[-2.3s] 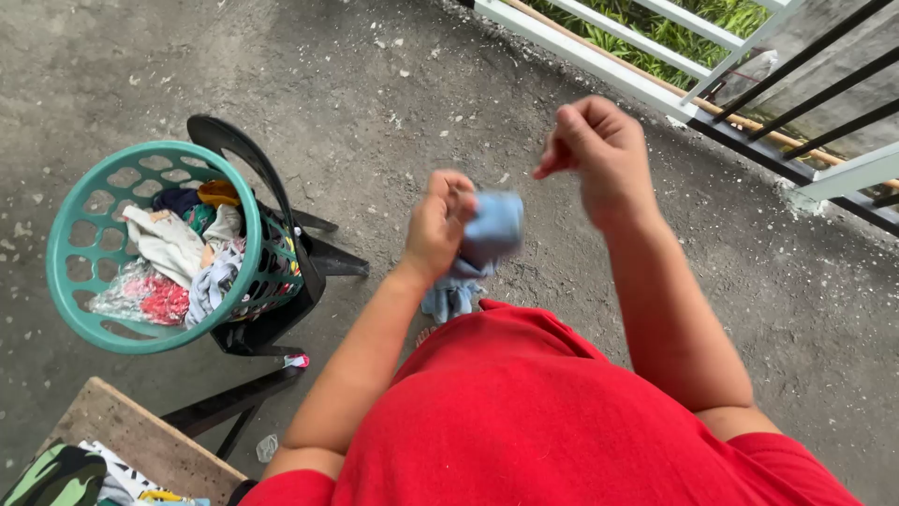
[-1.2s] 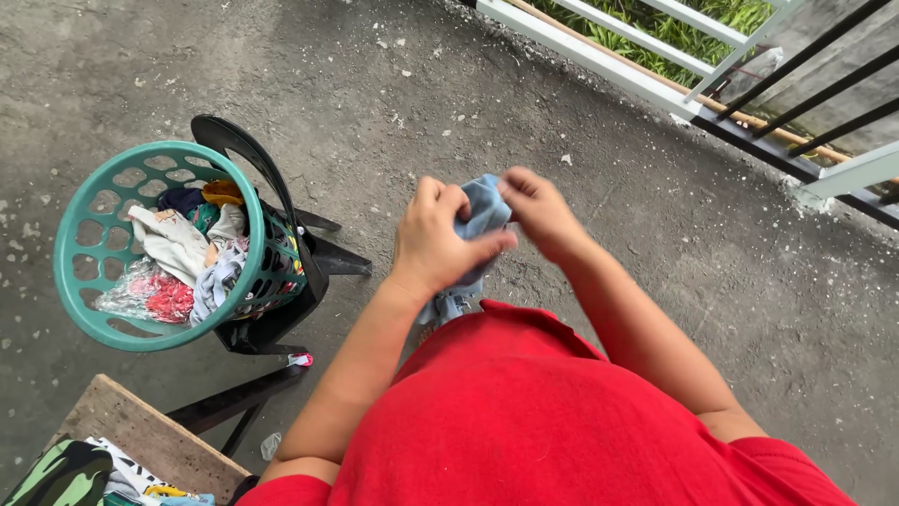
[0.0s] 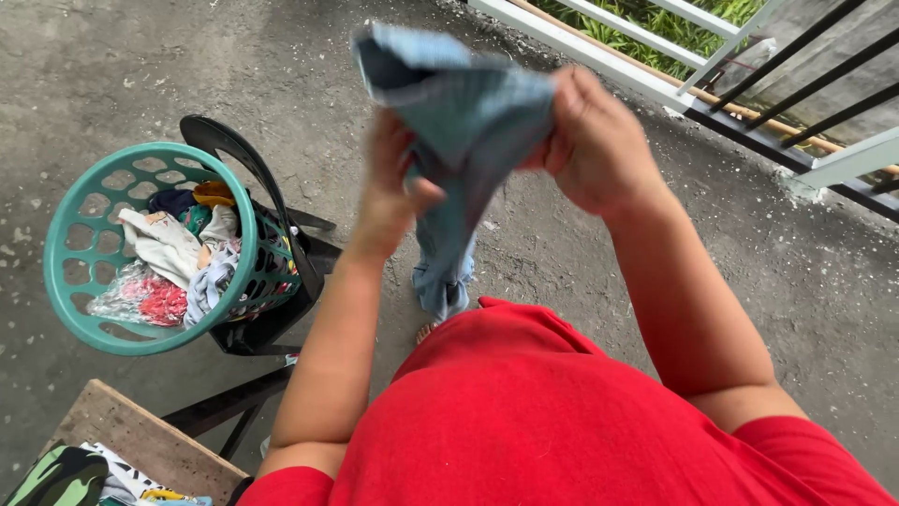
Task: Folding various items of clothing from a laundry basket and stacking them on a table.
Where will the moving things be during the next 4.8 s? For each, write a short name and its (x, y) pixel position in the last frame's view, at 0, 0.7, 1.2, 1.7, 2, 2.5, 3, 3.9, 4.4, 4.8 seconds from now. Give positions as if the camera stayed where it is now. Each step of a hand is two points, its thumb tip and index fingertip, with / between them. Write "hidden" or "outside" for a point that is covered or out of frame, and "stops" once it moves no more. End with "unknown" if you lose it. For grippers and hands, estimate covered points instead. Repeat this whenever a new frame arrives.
light blue jeans: (461, 148) (440, 140) (466, 210) (465, 208) (461, 224) (447, 228) (481, 204) (539, 160) (499, 169) (472, 163)
left hand: (435, 192)/(394, 106) (390, 113)/(426, 103) (386, 249)/(385, 251) (406, 181)/(391, 159) (473, 162)/(460, 107) (423, 129)/(418, 126) (405, 181)/(380, 163) (462, 158)/(463, 166) (489, 95)/(472, 86) (434, 99)/(426, 105)
right hand: (561, 89)/(533, 104) (474, 244)/(487, 197) (527, 142)/(512, 123) (526, 216)/(526, 212) (507, 193)/(511, 103) (484, 226)/(464, 207) (584, 173)/(587, 148) (627, 74)/(624, 69) (528, 96)/(547, 49) (518, 143)/(514, 76)

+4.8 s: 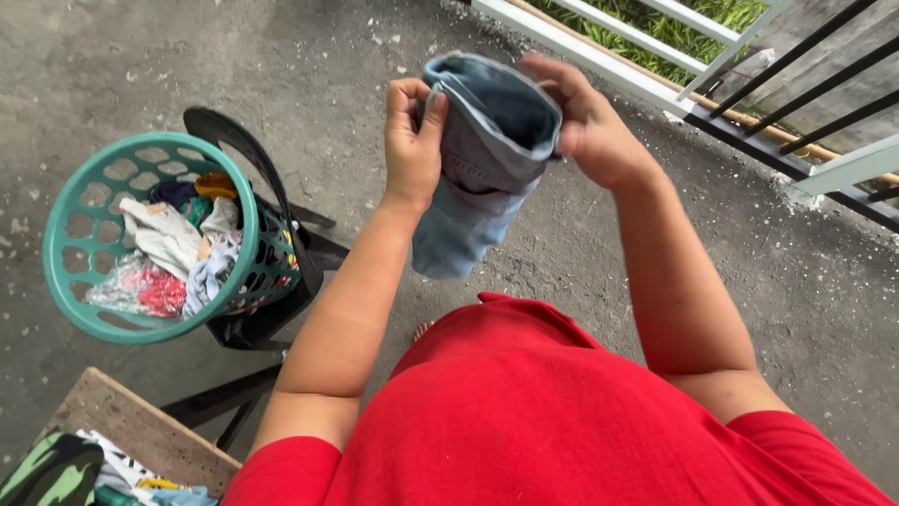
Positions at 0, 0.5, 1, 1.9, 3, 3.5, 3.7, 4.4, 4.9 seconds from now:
light blue jeans: (480, 162) (505, 141) (528, 156) (472, 174) (539, 145) (503, 148) (493, 173) (510, 158) (514, 182)
left hand: (444, 96)/(436, 102) (489, 207)/(431, 137) (482, 256)/(483, 244) (419, 183)/(430, 141) (446, 117)/(445, 120) (386, 73)/(381, 80) (389, 90)/(391, 97) (444, 125)/(433, 82) (483, 128)/(471, 114)
right hand: (528, 143)/(526, 74) (535, 137)/(567, 55) unknown

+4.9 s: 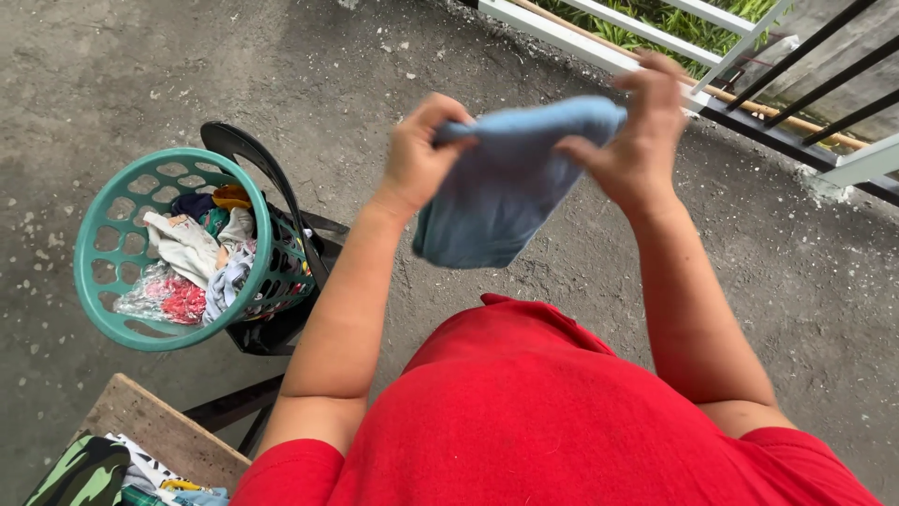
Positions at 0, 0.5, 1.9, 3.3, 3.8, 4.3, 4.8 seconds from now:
light blue jeans: (503, 180) (471, 196) (642, 134) (457, 187) (392, 234) (335, 426) outside
left hand: (469, 128)/(457, 115) (412, 152)/(388, 131) (409, 200)/(449, 191) (397, 194)/(434, 185) (324, 276)/(350, 253) outside/(337, 474) outside
right hand: (574, 135)/(621, 86) (460, 137)/(467, 150) outside (490, 253)/(484, 245) (473, 233)/(450, 227) (407, 360)/(354, 332) (373, 431)/(302, 409)

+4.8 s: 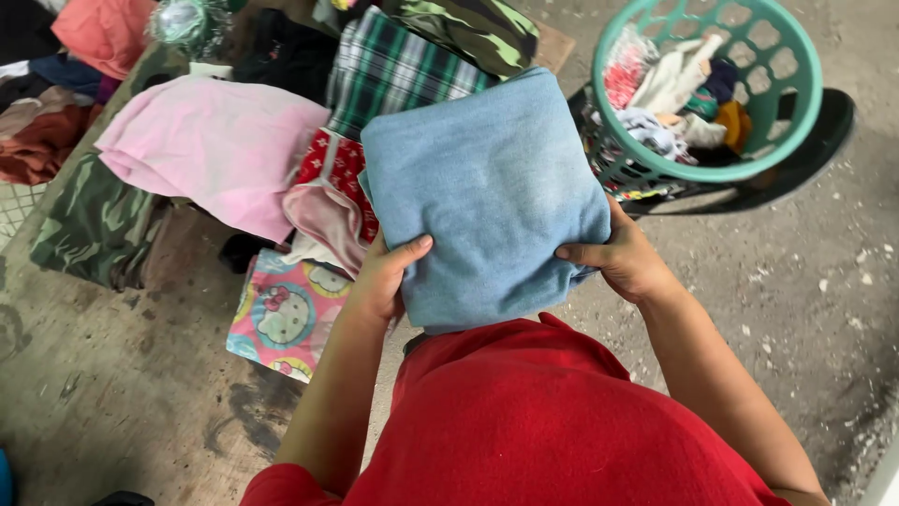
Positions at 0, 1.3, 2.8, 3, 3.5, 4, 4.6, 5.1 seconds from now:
light blue jeans: (486, 200) (355, 174) (399, 142) stops
white shirt with cartoon dog print: (674, 76) (674, 76) (674, 76) (674, 76) (686, 114) (720, 90) (708, 102) (740, 62)
small pale lavender garment: (649, 134) (649, 134) (649, 134) (649, 134) (623, 192) (642, 121) (631, 132) (648, 102)
left hand: (429, 239)/(420, 205) (322, 114)/(319, 78) (601, 186)/(613, 152) (598, 187)/(606, 160) (609, 201)/(606, 185) (647, 114)/(645, 108) (705, 95)/(711, 90) (645, 27)/(644, 20)
right hand: (565, 259)/(574, 187) (425, 209)/(423, 174) (630, 197)/(636, 166) (641, 213)/(634, 185) (634, 208)/(636, 198) (718, 159)/(719, 146) (724, 150)/(747, 122) (751, 145)/(762, 135)

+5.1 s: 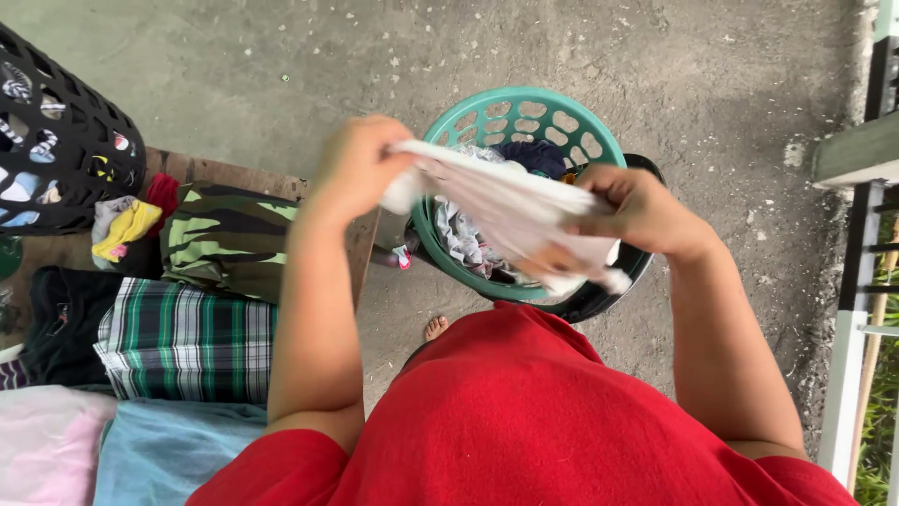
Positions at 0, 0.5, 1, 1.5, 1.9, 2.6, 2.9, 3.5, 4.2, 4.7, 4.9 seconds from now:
white shirt with cartoon dog print: (506, 208) (448, 166) (486, 226) (291, 187) (33, 319) (133, 367) (201, 362) (213, 326) (192, 331) (240, 340) (248, 341)
left hand: (413, 157)/(410, 149) (295, 116)/(291, 124) (514, 196)/(508, 126) (86, 121)/(69, 129) outside outside outside (137, 471)/(126, 470) outside (156, 503)/(151, 489) outside/(178, 496)
right hand: (573, 227)/(578, 212) (643, 165)/(642, 148) (535, 148)/(536, 127) (461, 175)/(458, 162) (341, 103)/(336, 83) (296, 180)/(280, 180) (313, 175)/(306, 180) (221, 153)/(216, 134) (225, 129)/(214, 124) (330, 132)/(321, 119) (333, 149)/(334, 141)

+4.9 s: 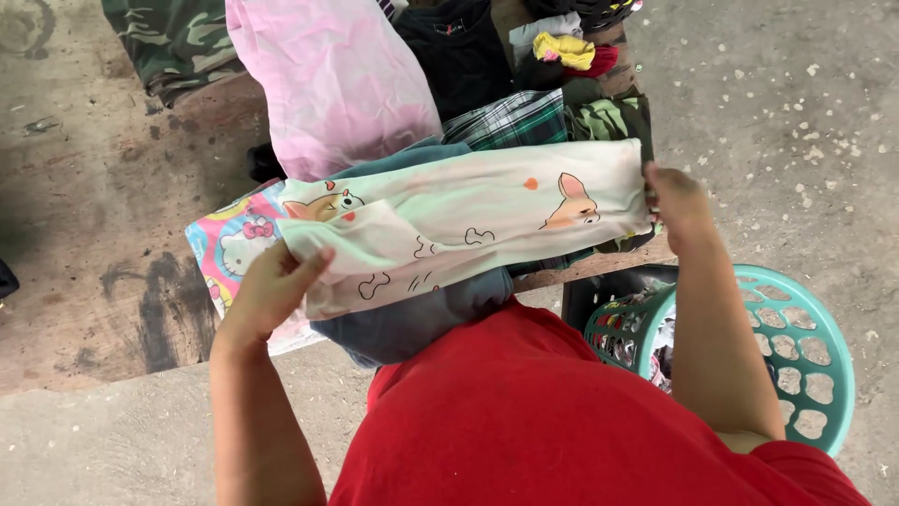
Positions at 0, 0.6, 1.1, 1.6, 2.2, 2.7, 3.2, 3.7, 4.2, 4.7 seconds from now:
white shirt with cartoon dog print: (464, 221) (431, 229) (431, 231) (431, 223) (512, 209) (537, 202) (540, 160) (553, 171) (598, 171) (598, 171)
teal plastic laundry basket: (730, 363) (730, 363) (730, 363) (730, 363) (730, 363) (730, 363) (730, 363) (730, 363) (730, 363) (710, 317)
left hand: (333, 258)/(334, 257) (344, 257)/(303, 254) (354, 262)/(317, 241) (356, 224)/(312, 200) (476, 178)/(483, 125) (522, 197)/(510, 156) (494, 176)/(497, 171) (519, 234)/(514, 179) (634, 245)/(646, 212) (628, 297)/(620, 268)
right hand: (645, 176)/(646, 171) (529, 208)/(550, 167) (459, 243)/(451, 222) (428, 218)/(411, 215) (537, 219)/(525, 181) (552, 214)/(569, 183) (486, 217)/(507, 158) (503, 258)/(503, 201) (676, 347)/(682, 341) (644, 333)/(673, 326)

